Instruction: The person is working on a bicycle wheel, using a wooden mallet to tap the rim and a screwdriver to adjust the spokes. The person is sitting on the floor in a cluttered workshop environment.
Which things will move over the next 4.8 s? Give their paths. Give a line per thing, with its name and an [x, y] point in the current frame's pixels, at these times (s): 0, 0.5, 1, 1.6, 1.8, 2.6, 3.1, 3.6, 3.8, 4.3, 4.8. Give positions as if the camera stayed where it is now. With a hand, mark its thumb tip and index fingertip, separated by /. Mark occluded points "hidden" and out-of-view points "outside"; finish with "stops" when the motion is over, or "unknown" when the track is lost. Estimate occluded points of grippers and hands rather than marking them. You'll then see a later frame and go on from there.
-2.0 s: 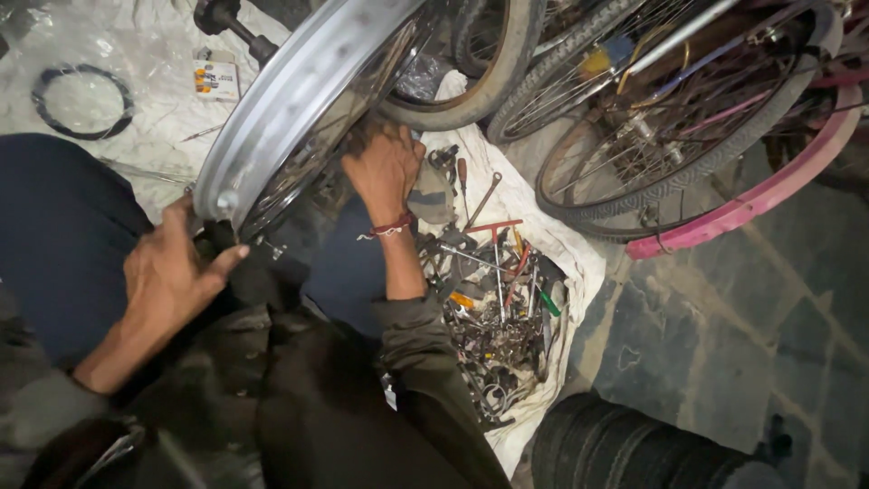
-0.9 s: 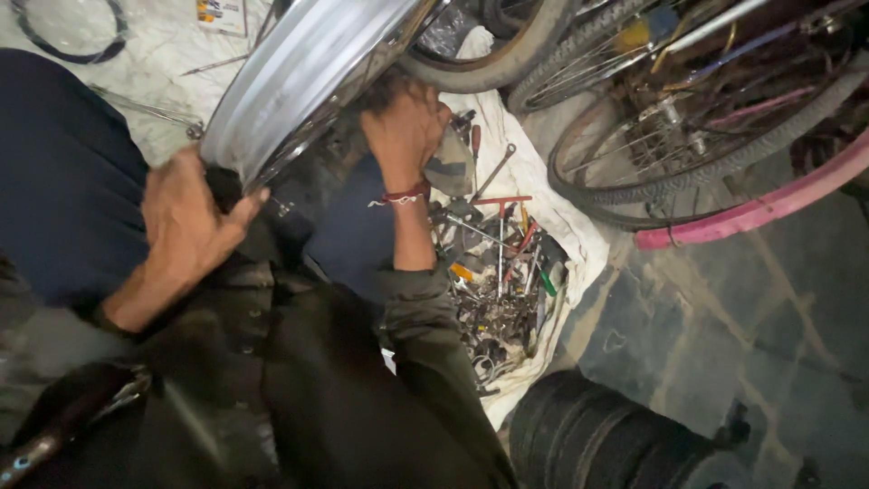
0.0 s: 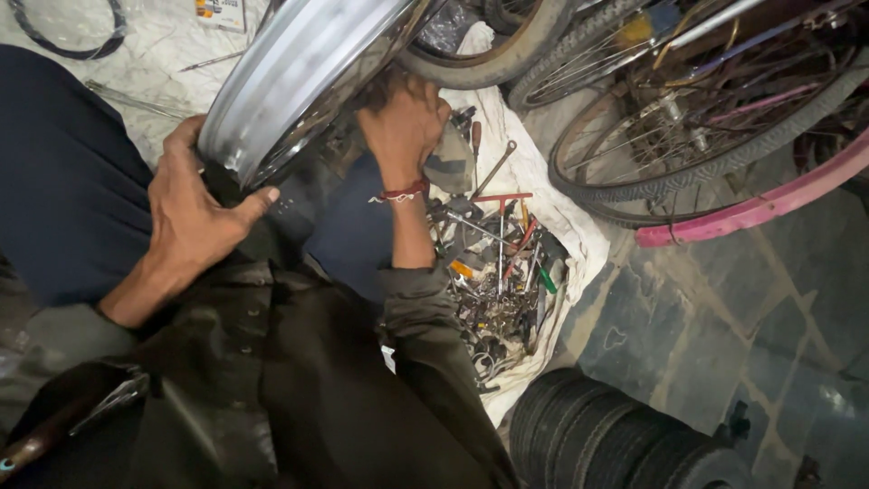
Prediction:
silver spoked wheel rim: [312, 71] [330, 49] [325, 59] [327, 61] [323, 53] [323, 46] [357, 91] [361, 51] [342, 64] [337, 66] [377, 48]
left hand: [271, 193]/[200, 116] [255, 182]/[180, 99] [261, 191]/[194, 109] [249, 188]/[181, 114] [249, 182]/[179, 109] [254, 183]/[184, 102] [303, 243]/[286, 125] [316, 132]/[278, 7] [269, 183]/[213, 98] [256, 202]/[198, 110] [281, 162]/[220, 47]
right hand: [370, 100]/[391, 71] [364, 102]/[383, 80] [359, 97]/[383, 73] [361, 104]/[387, 74] [360, 98]/[381, 81] [360, 106]/[385, 80] [380, 112]/[399, 93] [370, 99]/[389, 81] [368, 107]/[388, 85] [363, 114]/[382, 98] [382, 99]/[401, 87]

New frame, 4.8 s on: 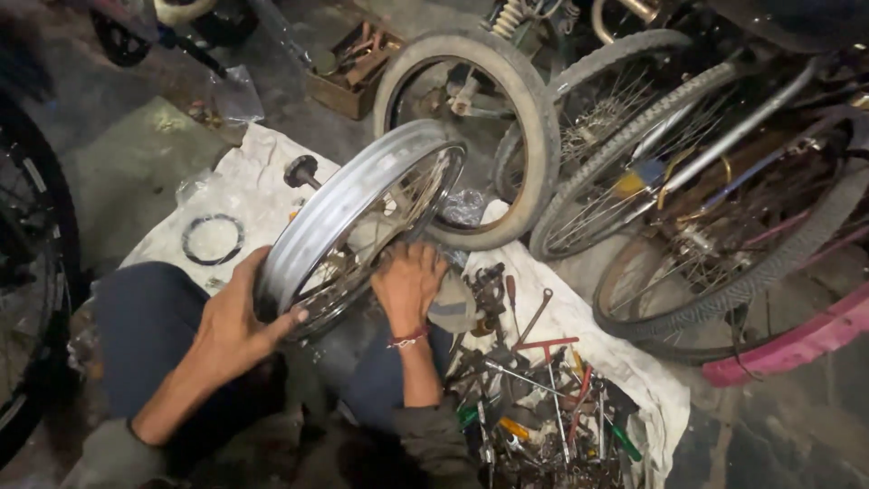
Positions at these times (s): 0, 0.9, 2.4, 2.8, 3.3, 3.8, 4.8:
silver spoked wheel rim: [364, 228] [345, 248] [344, 256] [345, 259] [347, 263] [339, 258] [354, 260]
left hand: [300, 317]/[262, 250] [299, 343]/[248, 289] [294, 341]/[250, 286] [294, 348]/[251, 293] [285, 368]/[247, 323] [288, 356]/[241, 314] [295, 363]/[258, 324]
right hand: [385, 261]/[399, 250] [375, 271]/[390, 261] [375, 271]/[388, 259] [375, 279]/[386, 259] [376, 275]/[390, 260] [368, 276]/[385, 259] [379, 268]/[398, 253]

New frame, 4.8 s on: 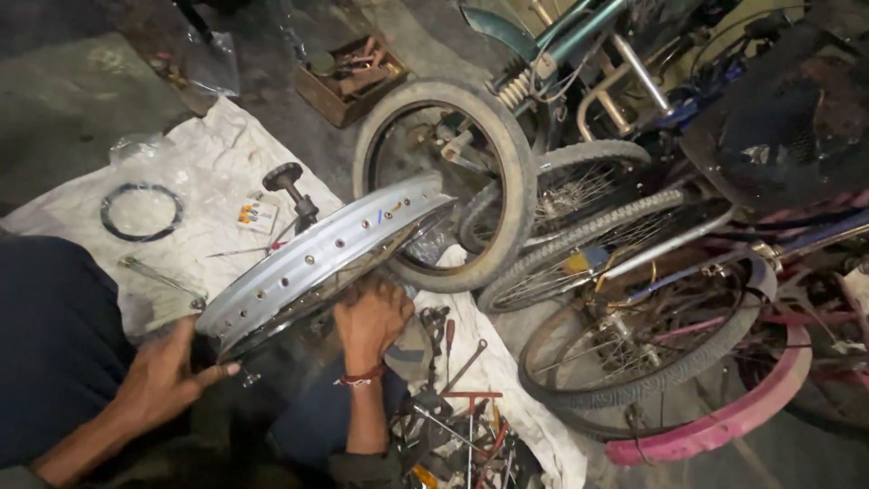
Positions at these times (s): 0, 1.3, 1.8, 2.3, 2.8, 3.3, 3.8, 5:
left hand: [234, 368]/[200, 315] [166, 206]/[211, 183] [220, 297]/[201, 230] [258, 350]/[228, 273] [252, 353]/[219, 289] [246, 359]/[208, 268] [260, 342]/[231, 263] [288, 335]/[252, 271]
right hand: [353, 284]/[375, 273] [344, 281]/[358, 277] [342, 295]/[359, 283] [340, 295]/[365, 278] [342, 289]/[360, 279] [344, 285]/[365, 274] [345, 287]/[363, 274] [348, 295]/[371, 281]

